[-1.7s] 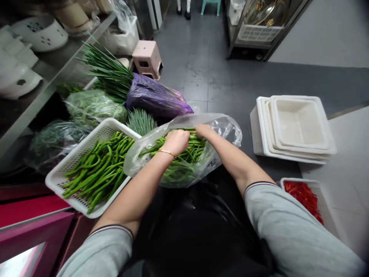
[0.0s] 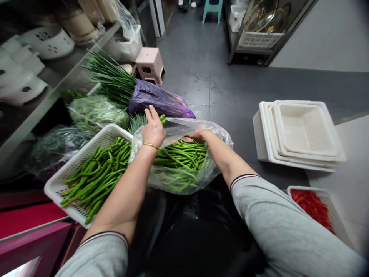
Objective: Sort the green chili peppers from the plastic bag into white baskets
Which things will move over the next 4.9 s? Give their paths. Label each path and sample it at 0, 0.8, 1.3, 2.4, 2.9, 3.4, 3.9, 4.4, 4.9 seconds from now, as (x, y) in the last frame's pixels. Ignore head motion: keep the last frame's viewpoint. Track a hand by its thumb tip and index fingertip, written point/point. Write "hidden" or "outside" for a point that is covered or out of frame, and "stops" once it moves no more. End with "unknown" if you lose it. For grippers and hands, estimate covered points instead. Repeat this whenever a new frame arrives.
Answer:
clear plastic bag of green chili peppers: (182, 155) (184, 159) (186, 164) (188, 165) (186, 174) stops
bunch of green chili peppers: (158, 122) (137, 115) (183, 142) (169, 155) (171, 171) (172, 163) (181, 151) (173, 174) (171, 169)
left hand: (162, 128)/(154, 105) (153, 124)/(153, 108) (191, 146)/(188, 146) (184, 150)/(182, 149) (187, 166)/(187, 162) (185, 161)/(184, 158) (188, 159)/(188, 150) (188, 175)/(185, 164) (186, 170)/(185, 154)

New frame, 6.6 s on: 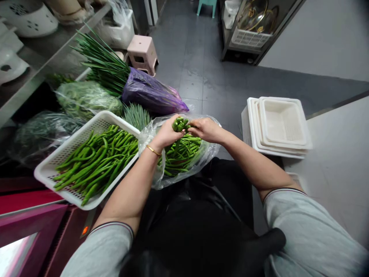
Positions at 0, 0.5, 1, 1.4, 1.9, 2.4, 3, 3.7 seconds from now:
bunch of green chili peppers: (179, 128) (174, 124) (176, 125) (178, 126) (109, 109) outside (100, 127) (97, 138)
left hand: (187, 133)/(183, 126) (184, 124)/(174, 116) unknown
right hand: (188, 129)/(189, 130) (190, 118)/(191, 117) (194, 135)/(196, 134) (190, 123)/(182, 120) (186, 121)/(189, 105) (190, 140)/(186, 131) (190, 142)/(186, 139) (193, 137)/(192, 131)

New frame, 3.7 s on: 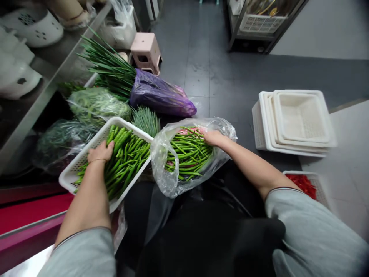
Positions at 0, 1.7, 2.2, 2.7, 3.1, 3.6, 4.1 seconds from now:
bunch of green chili peppers: (110, 146) (103, 153) stops
bunch of green chili peppers: hidden (178, 169) (181, 164) (178, 174) (180, 173) (185, 173) (179, 178)
left hand: (121, 144)/(111, 149) (178, 150)/(177, 148) (172, 152)/(173, 153) (171, 152)/(172, 152) (175, 152)/(175, 153) (182, 151)/(183, 153) (173, 160)/(175, 162)
right hand: (204, 141)/(202, 135) (178, 139)/(179, 136) (175, 141)/(176, 139) unknown

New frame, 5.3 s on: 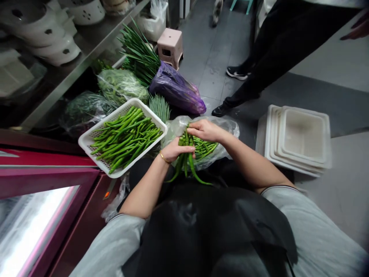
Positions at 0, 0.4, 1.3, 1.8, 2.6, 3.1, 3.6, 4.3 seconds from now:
bunch of green chili peppers: (186, 157) (186, 161) (182, 161) (177, 159) (182, 168) (183, 172) (169, 161) (171, 161)
left hand: (195, 148)/(194, 149) (194, 150)/(193, 150) (189, 149)/(188, 148) (180, 144)/(180, 142) (193, 158)/(192, 153) (195, 162)/(195, 157) (172, 146)/(169, 142) (174, 148)/(173, 145)
right hand: (185, 131)/(195, 136) (188, 138)/(192, 141) (188, 136)/(192, 136) (190, 140)/(193, 140) (183, 148)/(189, 148) (191, 143)/(194, 143) (202, 141)/(200, 134) (196, 135)/(197, 131)

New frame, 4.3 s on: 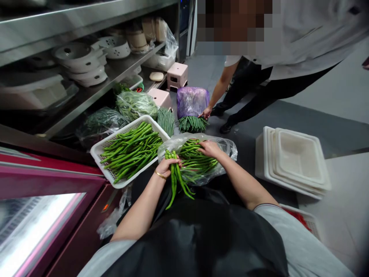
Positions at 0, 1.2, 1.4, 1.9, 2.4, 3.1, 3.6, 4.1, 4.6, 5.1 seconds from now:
bunch of green chili peppers: (175, 173) (175, 173) (181, 175) (185, 186) (186, 185) (183, 172) (188, 165) (184, 176) (194, 172) (204, 168)
left hand: (179, 161)/(178, 158) (181, 159)/(180, 158) (188, 160)/(186, 158) (193, 175)/(193, 170) (193, 172)/(193, 170) (189, 160)/(185, 161) (190, 158)/(190, 150) (185, 161)/(184, 157) (195, 161)/(194, 157) (203, 160)/(200, 153)
right hand: (198, 150)/(199, 146) (191, 152)/(191, 151) (188, 161)/(189, 157) (190, 162)/(197, 172) (191, 163)/(197, 169) (192, 146)/(194, 143) (189, 148)/(189, 149) (206, 151)/(206, 151) (213, 157)/(214, 156) (212, 156)/(211, 156)

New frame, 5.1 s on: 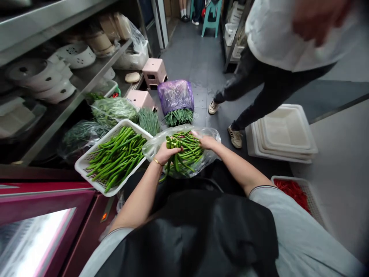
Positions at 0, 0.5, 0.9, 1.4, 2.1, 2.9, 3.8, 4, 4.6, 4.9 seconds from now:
bunch of green chili peppers: (176, 158) (179, 151) (166, 147) (166, 149) (77, 133) (113, 141) stops
long curved green chili pepper: hidden hidden hidden hidden hidden hidden (174, 173) (166, 177) (169, 165) (151, 151)
left hand: (181, 150)/(179, 144) (186, 147)/(185, 137) (174, 138)/(172, 136) (173, 142)/(169, 137) (106, 125)/(88, 104) (126, 145)/(114, 138) (182, 150)/(182, 153) (183, 152)/(182, 157) (171, 144)/(171, 147) (150, 132)/(149, 133)
right hand: (196, 144)/(196, 145) (185, 142)/(189, 146) (191, 139)/(193, 133) (176, 138)/(178, 137) (101, 157)/(99, 142) (194, 147)/(195, 144) (184, 151)/(189, 160) (177, 144)/(184, 152) (179, 142)/(183, 139) (191, 149)/(192, 148)

